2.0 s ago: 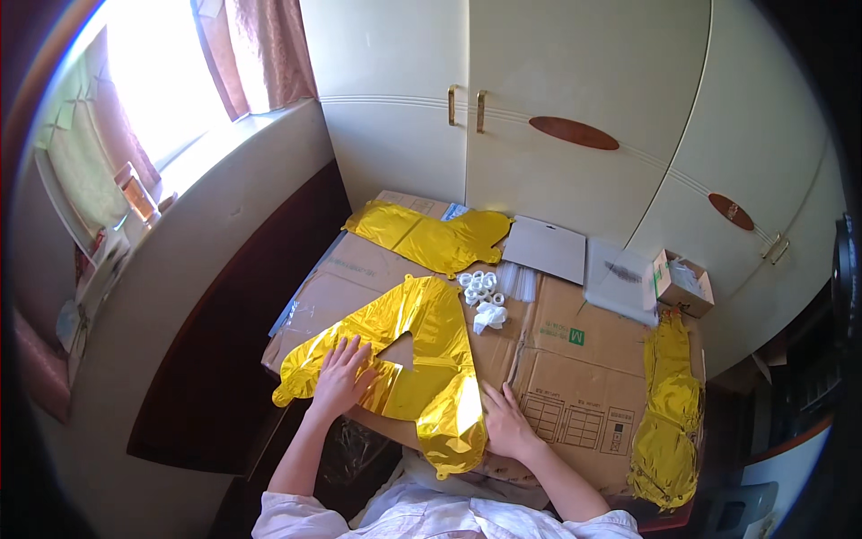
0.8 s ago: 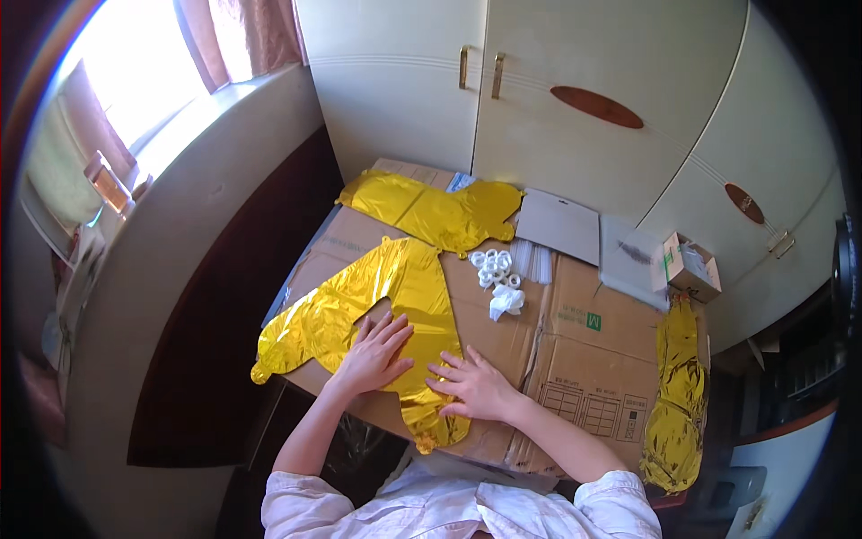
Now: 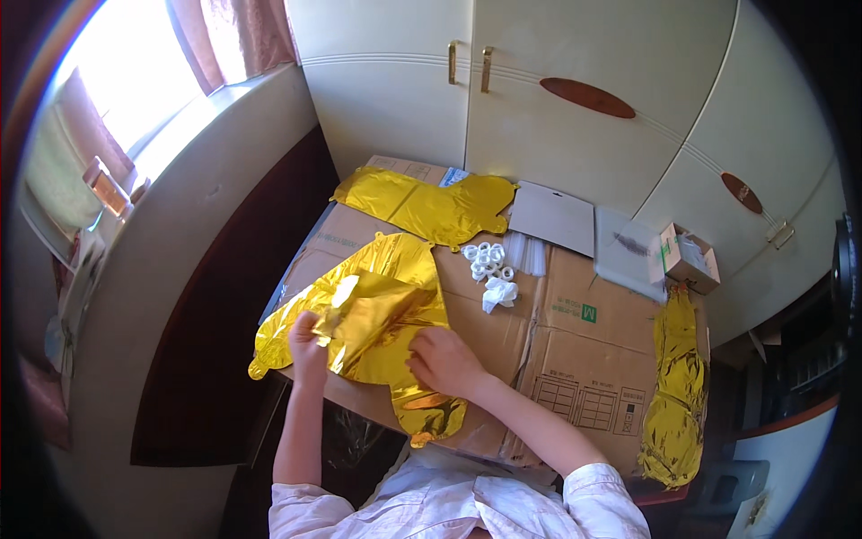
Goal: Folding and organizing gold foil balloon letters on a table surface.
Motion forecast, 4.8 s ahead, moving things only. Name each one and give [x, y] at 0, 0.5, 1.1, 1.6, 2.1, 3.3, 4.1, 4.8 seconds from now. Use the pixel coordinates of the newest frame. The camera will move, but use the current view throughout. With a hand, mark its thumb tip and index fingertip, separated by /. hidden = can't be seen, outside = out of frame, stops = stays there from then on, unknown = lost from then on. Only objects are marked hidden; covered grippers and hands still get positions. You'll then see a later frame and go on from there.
gold foil letter A balloon: [370, 310] [250, 271] [130, 317] [252, 296] [557, 350] [493, 349] stops
left hand: [334, 321]/[330, 319] [189, 327]/[196, 325] [59, 269]/[54, 267] [235, 261]/[226, 243] [587, 477]/[607, 457] [431, 360]/[428, 324] [529, 399]/[549, 366] [635, 446]/[653, 422]
right hand: [414, 361]/[415, 336] [397, 366]/[393, 327] unknown

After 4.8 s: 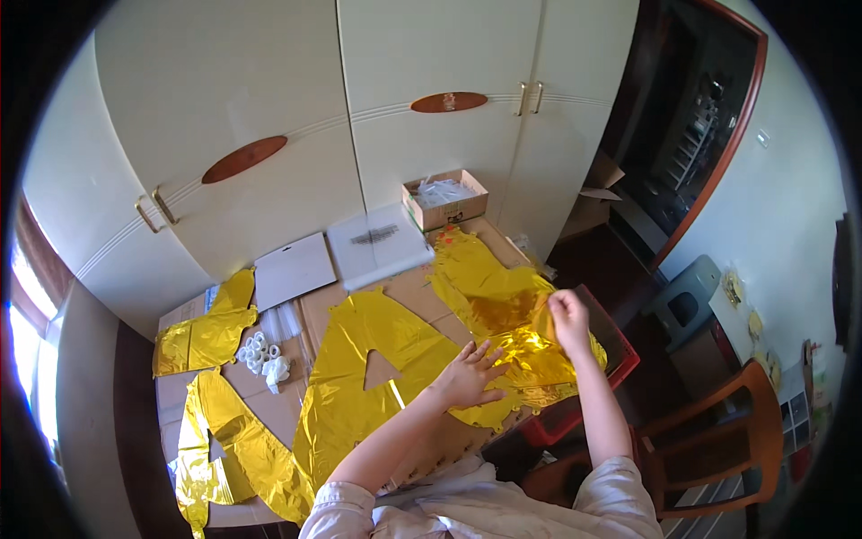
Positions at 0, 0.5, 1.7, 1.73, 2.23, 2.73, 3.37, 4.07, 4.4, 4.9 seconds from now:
gold foil letter B balloon: [509, 317] [445, 356] [393, 398] [392, 398] [382, 388] stops
left hand: [503, 396]/[505, 362] [362, 409]/[343, 372] [377, 400]/[361, 364] [377, 399]/[361, 363] [377, 398]/[359, 362] [374, 394]/[357, 359] [236, 344]/[231, 333] [217, 341]/[217, 333] [203, 346]/[202, 336] [219, 352]/[218, 344]
right hand: [547, 305]/[547, 305] [404, 414]/[405, 409] [419, 403]/[421, 363] [419, 403]/[420, 363] [413, 400]/[416, 359] unknown

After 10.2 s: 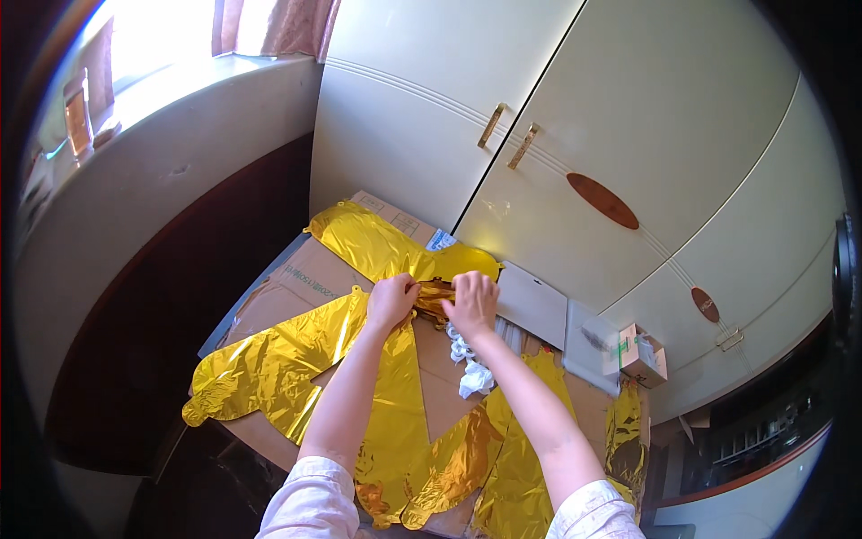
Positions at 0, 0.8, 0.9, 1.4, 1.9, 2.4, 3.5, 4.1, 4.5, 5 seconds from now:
gold foil letter Y balloon: [411, 259] [407, 194] [401, 183] [278, 142] [439, 282] [597, 405] [549, 473] [545, 466] stops
left hand: [419, 286]/[412, 286] [364, 245]/[361, 245] [359, 240]/[356, 239] [217, 95]/[221, 92] [448, 169]/[443, 164] [599, 371]/[595, 344] [489, 468]/[504, 461] [496, 465]/[505, 455] [516, 483]/[533, 446] [519, 487]/[537, 454]
right hand: [446, 301]/[456, 285] [415, 321]/[418, 282] unknown

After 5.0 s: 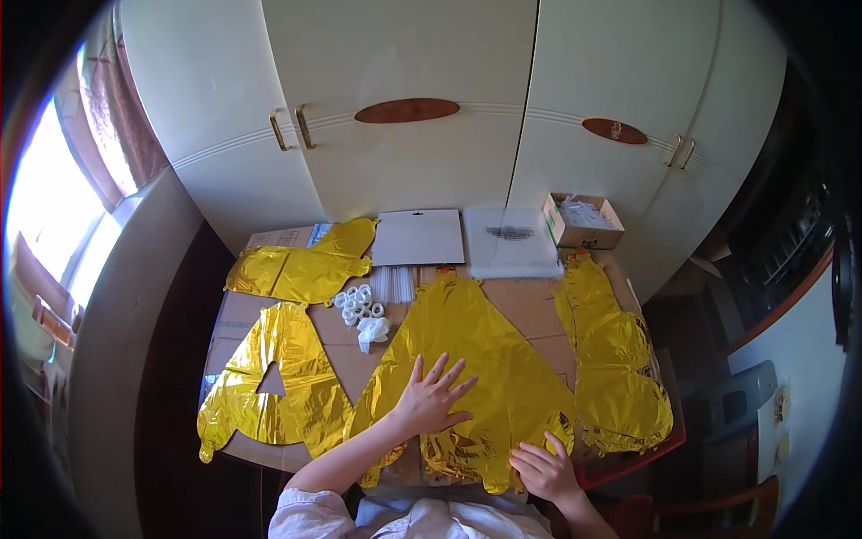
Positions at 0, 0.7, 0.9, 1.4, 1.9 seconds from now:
right hand: [521, 467]/[516, 463] [517, 473]/[514, 469] [520, 471]/[518, 464] [499, 359]/[514, 334] [509, 352]/[510, 350]

